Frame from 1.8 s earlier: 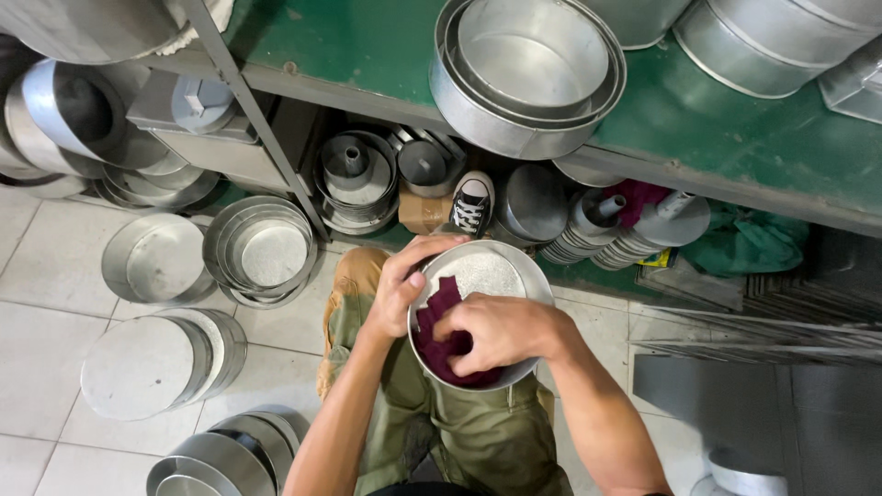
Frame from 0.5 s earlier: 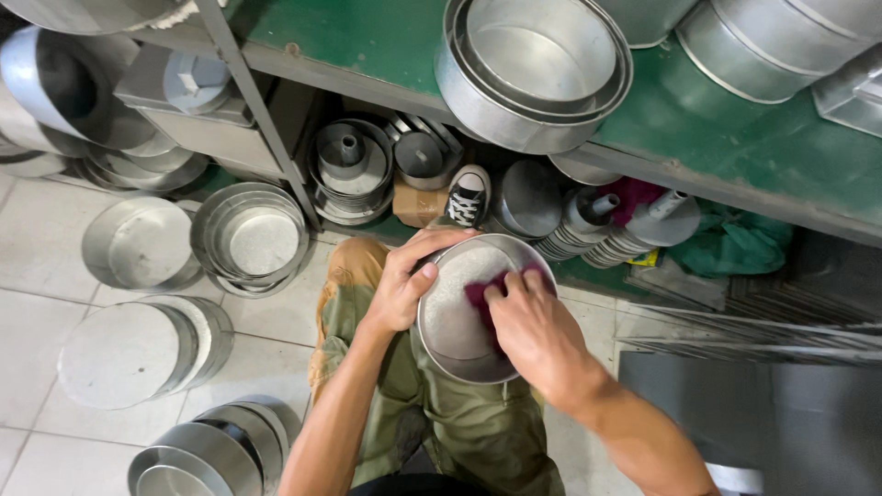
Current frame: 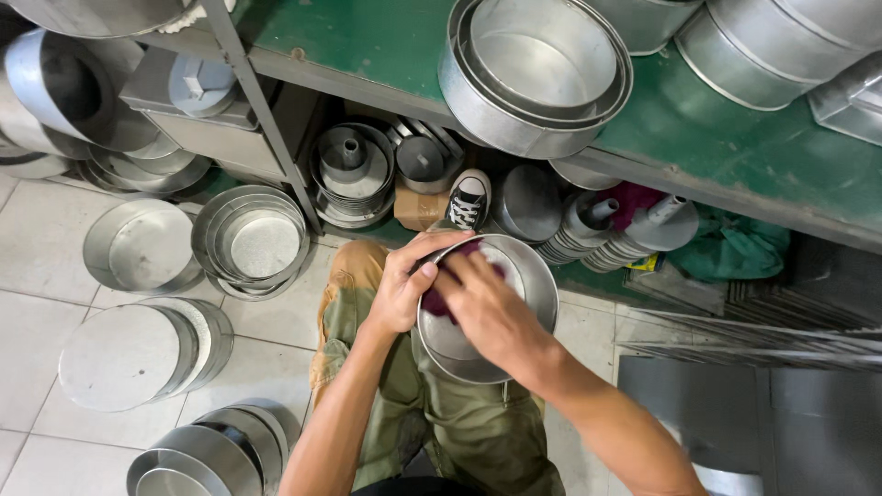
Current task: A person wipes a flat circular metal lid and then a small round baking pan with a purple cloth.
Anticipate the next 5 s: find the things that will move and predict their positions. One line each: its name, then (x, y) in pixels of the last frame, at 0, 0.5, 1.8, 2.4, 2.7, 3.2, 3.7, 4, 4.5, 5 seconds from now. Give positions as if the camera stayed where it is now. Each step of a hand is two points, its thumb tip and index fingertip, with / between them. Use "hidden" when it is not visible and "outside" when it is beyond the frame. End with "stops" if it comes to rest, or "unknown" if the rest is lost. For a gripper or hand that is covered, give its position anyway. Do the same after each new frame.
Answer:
purple cloth: (452, 278) (452, 332) (446, 320) (451, 304) (456, 350) (455, 338) (524, 350) (632, 321) (649, 127) (607, 114)
small round baking pan: (487, 309) (485, 311) (490, 310) (497, 307) (496, 313) (495, 313) (491, 321) (520, 255) outside (552, 38)
left hand: (432, 264)/(468, 238) (425, 269)/(464, 240) (425, 274)/(463, 241) (441, 270)/(474, 237) (434, 272)/(472, 240) (434, 282)/(464, 241) (430, 292)/(450, 264) (446, 213)/(456, 167) outside (520, 130)/(525, 36)
right hand: (438, 292)/(432, 281) (452, 347)/(450, 362) (446, 332)/(440, 341) (441, 307)/(432, 301) (453, 345)/(437, 335) (462, 360)/(440, 349) (512, 385)/(506, 335) (587, 342)/(583, 276) (647, 77)/(655, 62) (579, 90)/(576, 75)

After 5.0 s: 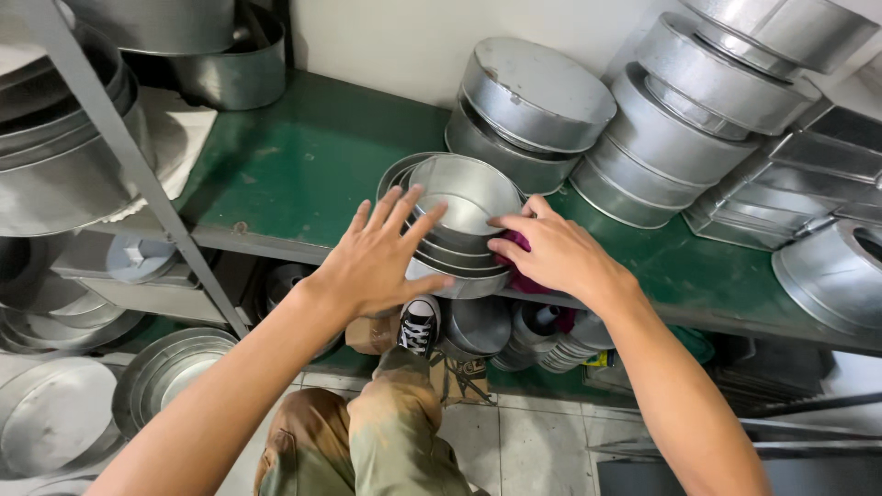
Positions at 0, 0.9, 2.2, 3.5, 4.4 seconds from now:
purple cloth: (520, 262) (553, 411) (542, 370) (610, 136) (611, 147)
nested set of round pans: (449, 248) (457, 225) (596, 227) (589, 41) (590, 37)
left hand: (448, 283)/(442, 207) (468, 290)/(462, 272) (481, 241)/(472, 186) (537, 29)/(497, 35) (533, 110)/(572, 48)
right hand: (493, 246)/(490, 231) (524, 395)/(514, 367) (594, 291)/(565, 288) (640, 36)/(626, 88) (591, 117)/(601, 52)

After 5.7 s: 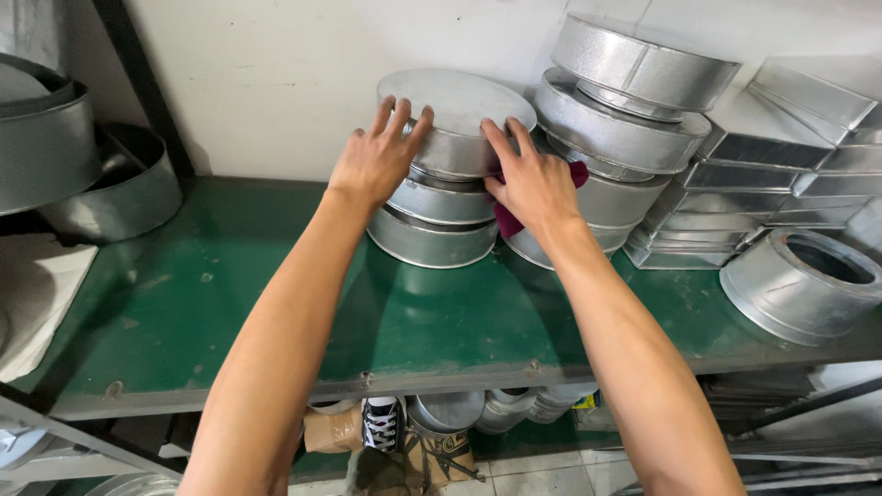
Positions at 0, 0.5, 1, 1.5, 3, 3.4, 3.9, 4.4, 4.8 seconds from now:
purple cloth: (524, 207) (518, 205) (464, 239) outside outside outside outside outside outside
left hand: (390, 149)/(426, 109) (391, 143)/(421, 108) (357, 244)/(356, 204) outside outside outside outside outside outside
right hand: (491, 179)/(488, 125) (492, 178)/(485, 125) (461, 213)/(474, 191) outside outside outside outside outside outside

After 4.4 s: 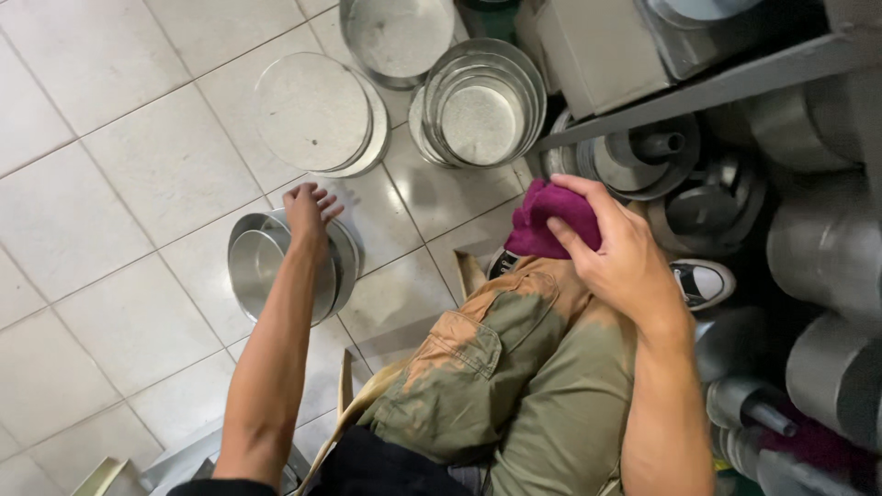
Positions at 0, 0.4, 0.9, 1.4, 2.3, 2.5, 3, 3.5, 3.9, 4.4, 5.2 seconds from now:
purple cloth: (550, 220) (541, 227) (452, 223) (375, 280) (419, 286) (422, 270) (426, 260) (427, 263) (437, 253) (482, 222) (434, 296)
wide round pan with dark stain: (280, 267) (280, 267) (280, 267) (284, 270) (325, 255) (344, 217) (372, 183) (372, 183) (410, 166) (515, 119) (366, 237)
small deep round metal pan: (262, 274) (262, 274) (262, 274) (278, 282) (307, 258) (328, 221) (357, 186) (361, 185) (244, 231) (296, 267) (299, 270)
left hand: (312, 186)/(307, 188) (290, 172)/(283, 161) (278, 321)/(279, 327) (283, 321)/(264, 314) (274, 293)/(259, 255) (285, 250)/(259, 210) (343, 267)/(353, 242) (392, 250)/(405, 231) (259, 284)/(279, 275) (313, 315)/(322, 307) (327, 281)/(321, 273)
right hand: (553, 221)/(551, 178) (543, 233)/(537, 186) (466, 221)/(434, 179) (384, 274)/(361, 262) (396, 258)/(419, 227) (409, 244)/(440, 218) (420, 235)/(455, 212) (419, 235)/(458, 214) (436, 228)/(460, 226) (499, 199)/(495, 211) (425, 267)/(448, 249)

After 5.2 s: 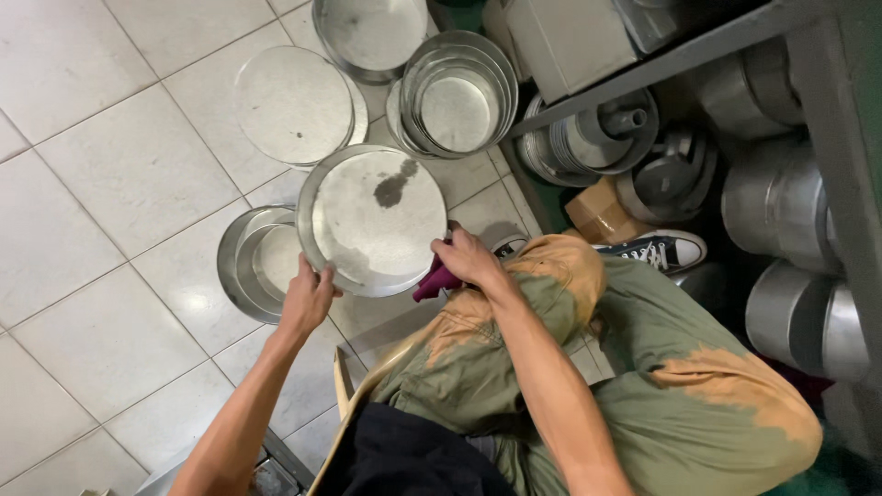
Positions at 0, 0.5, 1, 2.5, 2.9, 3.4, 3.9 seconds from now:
purple cloth: (437, 277) (433, 282) (660, 200) (733, 380) (722, 341) (659, 333) (727, 375)
wide round pan with dark stain: (372, 220) (331, 224) (512, 214) (704, 446) (725, 462) (709, 450) (712, 453)
left hand: (331, 268)/(322, 263) (275, 281)/(272, 259) (396, 198)/(407, 158) (666, 368)/(686, 323) (686, 378)/(705, 332) (670, 360)/(691, 320) (673, 371)/(696, 328)
right hand: (429, 248)/(446, 232) (416, 242)/(426, 232) (688, 196)/(697, 156) (703, 404)/(724, 395) (719, 383)/(735, 340) (644, 370)/(615, 331) (673, 400)/(735, 362)

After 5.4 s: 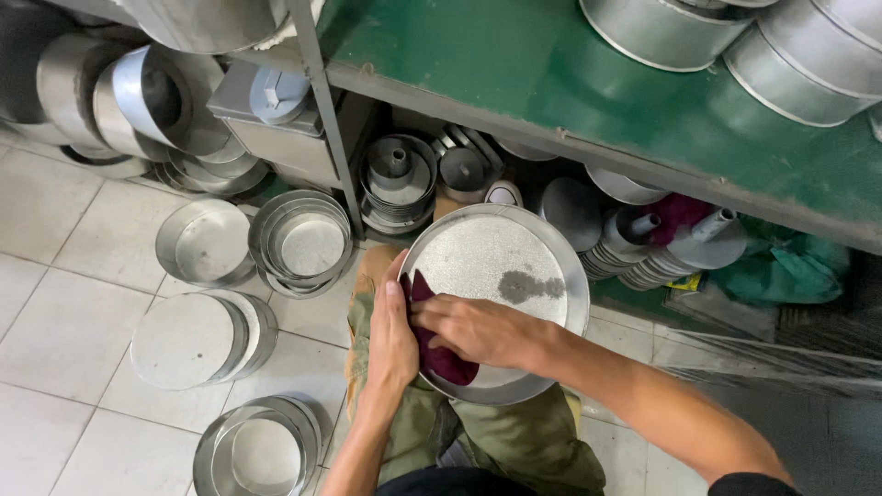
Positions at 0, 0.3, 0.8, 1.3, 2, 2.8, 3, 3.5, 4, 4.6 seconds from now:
purple cloth: (438, 338) (453, 258) (438, 345) (463, 257) (510, 238) (446, 264) (490, 230) (446, 279) (509, 236) (485, 237)
right hand: (428, 343)/(422, 328) (442, 267)/(454, 251) (423, 366)/(421, 340) (453, 265)/(457, 232) (513, 256)/(498, 228) (435, 300)/(418, 287) (475, 261)/(461, 238) (427, 334)/(413, 318) (473, 292)/(480, 233) (488, 272)/(453, 246)

